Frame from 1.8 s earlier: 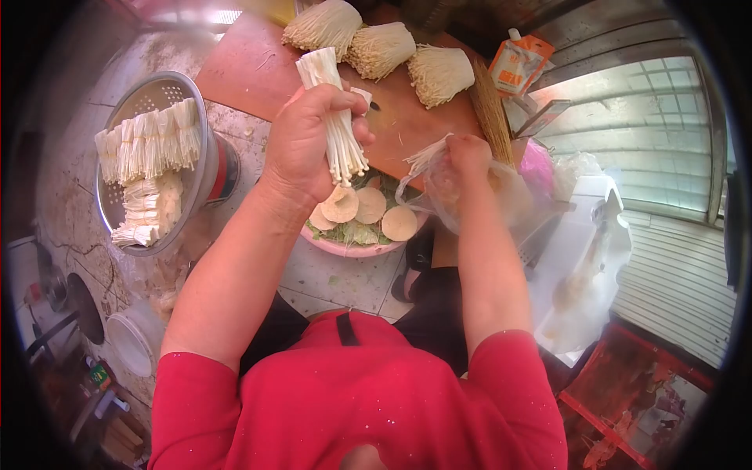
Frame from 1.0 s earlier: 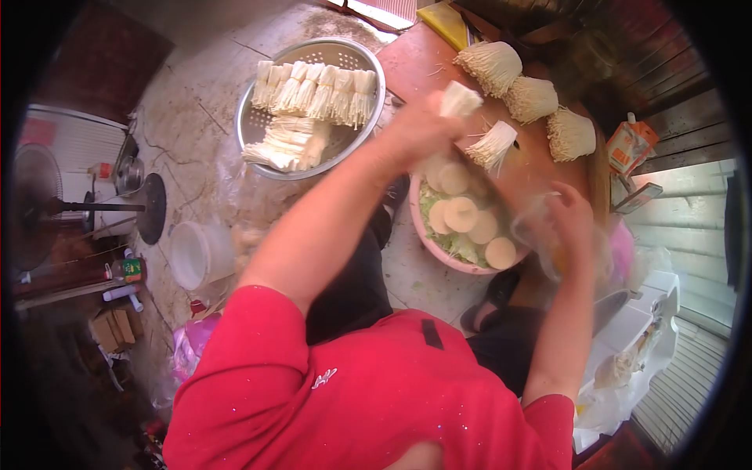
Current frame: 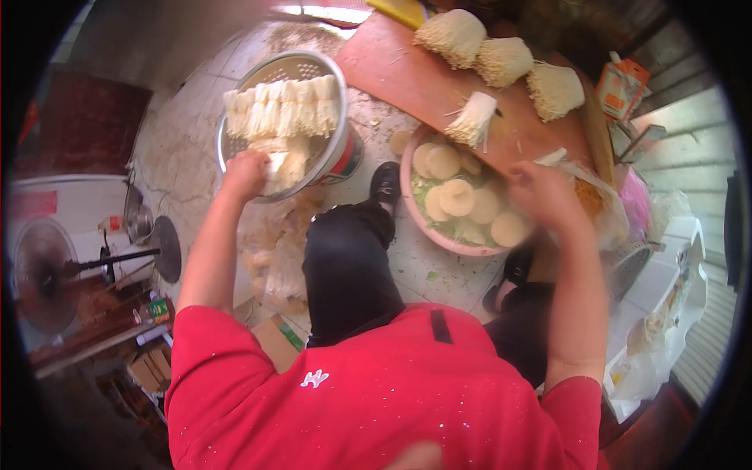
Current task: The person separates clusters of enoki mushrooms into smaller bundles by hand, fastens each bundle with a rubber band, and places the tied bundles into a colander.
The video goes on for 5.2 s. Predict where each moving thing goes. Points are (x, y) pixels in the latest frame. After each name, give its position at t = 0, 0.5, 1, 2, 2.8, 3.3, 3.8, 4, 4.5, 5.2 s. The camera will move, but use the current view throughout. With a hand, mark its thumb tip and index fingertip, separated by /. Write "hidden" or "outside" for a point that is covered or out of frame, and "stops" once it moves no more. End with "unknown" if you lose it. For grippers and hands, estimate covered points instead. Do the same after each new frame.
enoki mushroom bundle: (474, 119) (474, 119) (460, 103) (538, 157) (473, 102) (494, 121) (519, 188) (525, 183) (528, 184) (528, 169)
small bunch of enoki strands: hidden hidden hidden hidden (587, 159) (573, 133) stops
left hand: (259, 170)/(265, 163) (483, 115)/(462, 88) (461, 93)/(457, 94) (550, 160)/(553, 146) (483, 98)/(493, 92) (523, 116)/(514, 104) (540, 205)/(543, 198) (554, 190)/(552, 184) (554, 193)/(551, 196) (539, 181)/(527, 156)
right hand: (515, 190)/(516, 172) (516, 198)/(514, 178) (534, 209)/(535, 193) (549, 173)/(546, 166) (558, 167)/(557, 170) (539, 157)/(543, 164) (546, 185)/(540, 156) (553, 173)/(549, 154) (553, 171)/(547, 153) (542, 160)/(536, 147)

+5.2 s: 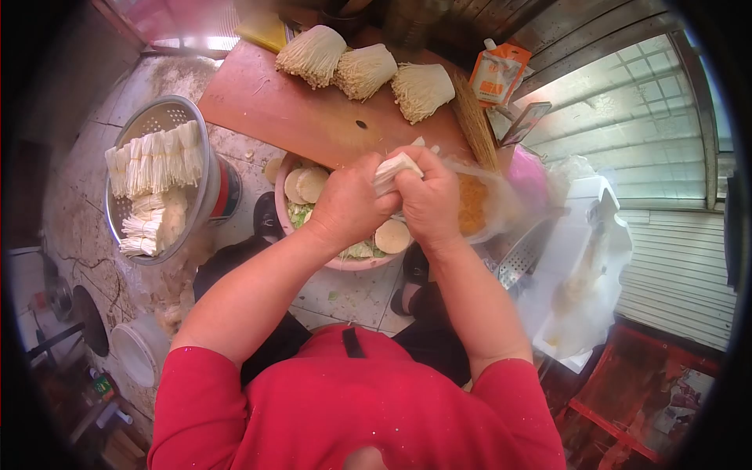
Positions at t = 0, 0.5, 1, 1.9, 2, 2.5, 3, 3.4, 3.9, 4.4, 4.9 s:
enoki mushroom bundle: (388, 182) (380, 197) (404, 198) (397, 185) (399, 184) (401, 185) (403, 185) (402, 189) (408, 190) (416, 178) (446, 212)
yellow rubber band: hidden hidden hidden hidden hidden hidden hidden (461, 182) (421, 190) (409, 186) hidden
left hand: (398, 194)/(383, 170) (393, 217)/(399, 212) (420, 216)/(421, 209) (412, 179)/(407, 178) (412, 180)/(407, 180) (414, 184)/(409, 186) (414, 185)/(411, 184) (417, 188)/(414, 187) (420, 194)/(420, 193) (412, 173)/(409, 179) (416, 211)/(413, 211)
right hand: (397, 172)/(389, 160) (393, 195)/(389, 158) (402, 194)/(403, 179) (476, 198)/(475, 196) (474, 197)/(472, 195) (474, 199)/(475, 198) (470, 191)/(476, 194) (462, 182)/(463, 188) (425, 194)/(426, 197) (432, 188)/(416, 185) (414, 209)/(426, 153)

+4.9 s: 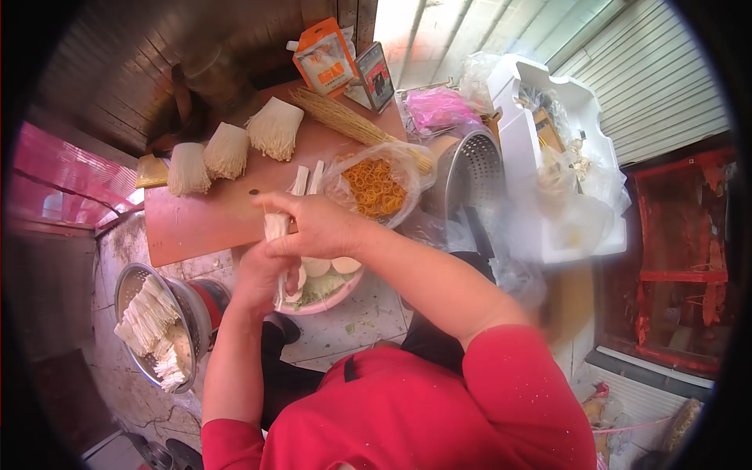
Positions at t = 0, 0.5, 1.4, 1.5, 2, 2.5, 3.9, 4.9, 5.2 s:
enoki mushroom bundle: (278, 244) (284, 252) (186, 278) (165, 295) (140, 346) (164, 352) stops
small bunch of enoki strands: (307, 180) (307, 180) (307, 180) (307, 180) (307, 180) (307, 180) (307, 180) (276, 201) (265, 220)
left hand: (290, 247)/(294, 246) (304, 262)/(299, 245) (199, 273)/(198, 270) (176, 294)/(175, 287) (139, 353)/(132, 343) (162, 360)/(157, 348) (282, 194)/(271, 189) (273, 192)/(283, 186) (269, 211)/(277, 206)
right hand: (271, 253)/(259, 201) (286, 256)/(276, 232) (280, 262)/(272, 235) (285, 269)/(274, 245) (289, 275)/(278, 255) (292, 274)/(282, 255) (319, 172)/(327, 174) (272, 183)/(282, 189) (261, 206)/(271, 208)

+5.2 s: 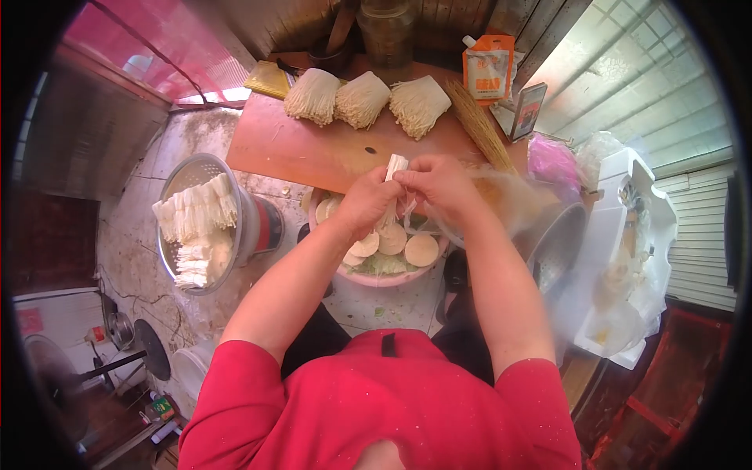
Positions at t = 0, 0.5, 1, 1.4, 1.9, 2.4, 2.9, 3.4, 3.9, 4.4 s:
small bunch of enoki strands: (394, 188) (386, 215) (381, 193) (376, 197) (365, 207) (385, 212) (372, 212) (384, 222) (363, 184) (380, 162)
large enoki mushroom cluster: (419, 106) (419, 106) (419, 106) (419, 106) (419, 106) (419, 105) (424, 110) (367, 169) stops
left hand: (403, 183)/(409, 182) (398, 209)/(406, 202) (395, 199)/(403, 200) (389, 211)/(390, 216) (376, 208)/(380, 209) (386, 226)/(389, 222) (372, 228)/(379, 225) (383, 236)/(388, 226) (371, 195)/(376, 192) (380, 164)/(382, 163)
right hand: (397, 174)/(402, 180) (390, 196)/(390, 184) (381, 182)/(378, 176) (371, 191)/(367, 186) (366, 184)/(362, 170) (422, 100)/(427, 106) (429, 106)/(432, 107) (363, 165)/(375, 162) (396, 176)/(403, 176) (396, 176)/(404, 174)

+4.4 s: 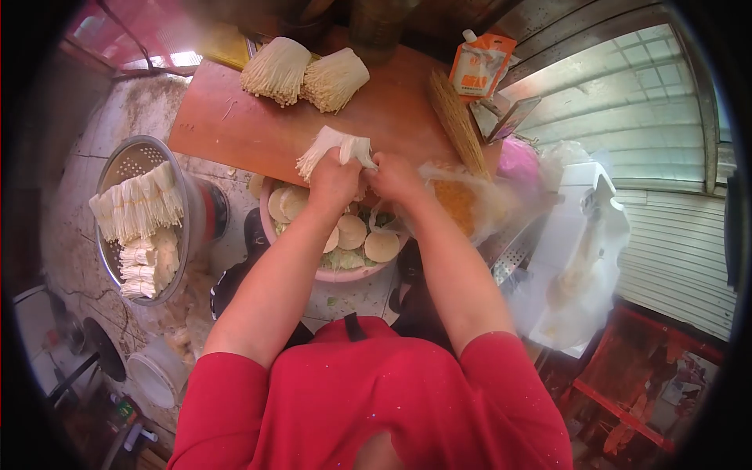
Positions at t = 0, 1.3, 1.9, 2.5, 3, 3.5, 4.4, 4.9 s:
small bunch of enoki strands: (351, 156) (361, 169) (363, 186) (391, 259) (308, 232) (350, 174) (347, 189) (383, 205)
left hand: (353, 160)/(354, 158) (389, 164)/(376, 165) (375, 190)/(367, 179) (401, 284)/(406, 260) (298, 239)/(316, 221) (375, 181)/(366, 163) (344, 167)/(357, 163) (398, 222)/(397, 200)
right hand: (367, 172)/(374, 169) (381, 182)/(380, 174) (373, 175)/(362, 159) (380, 176)/(373, 160) (381, 182)/(358, 191) (365, 200)/(361, 181) (374, 221)/(377, 192) (386, 207)/(380, 178)

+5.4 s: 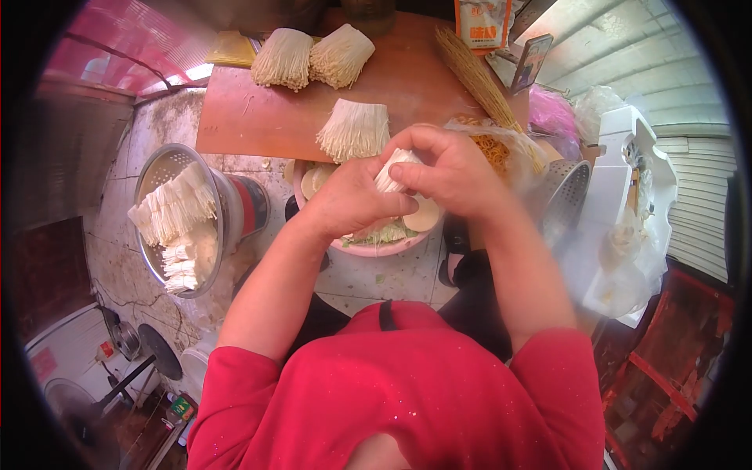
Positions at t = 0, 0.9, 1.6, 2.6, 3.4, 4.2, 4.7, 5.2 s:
small bunch of enoki strands: (394, 179) (362, 156) (351, 163) (388, 180) (374, 179) (405, 187) (415, 197) (394, 187)
yellow rubber band: hidden hidden (488, 150) (420, 171) (407, 176) (403, 194) (401, 203) hidden
left hand: (410, 206)/(413, 182) (394, 147)/(384, 153) (381, 144)/(369, 154) (418, 177)/(413, 168) (400, 174)/(398, 175) (404, 205)/(395, 189) (422, 221)/(404, 173) (401, 210)/(388, 162)
right hand: (397, 173)/(391, 161) (478, 147)/(479, 147) (492, 151)/(489, 149) (429, 169)/(430, 171) (428, 174)/(421, 175) (393, 213)/(397, 161) (409, 220)/(405, 198) (422, 169)/(419, 144)

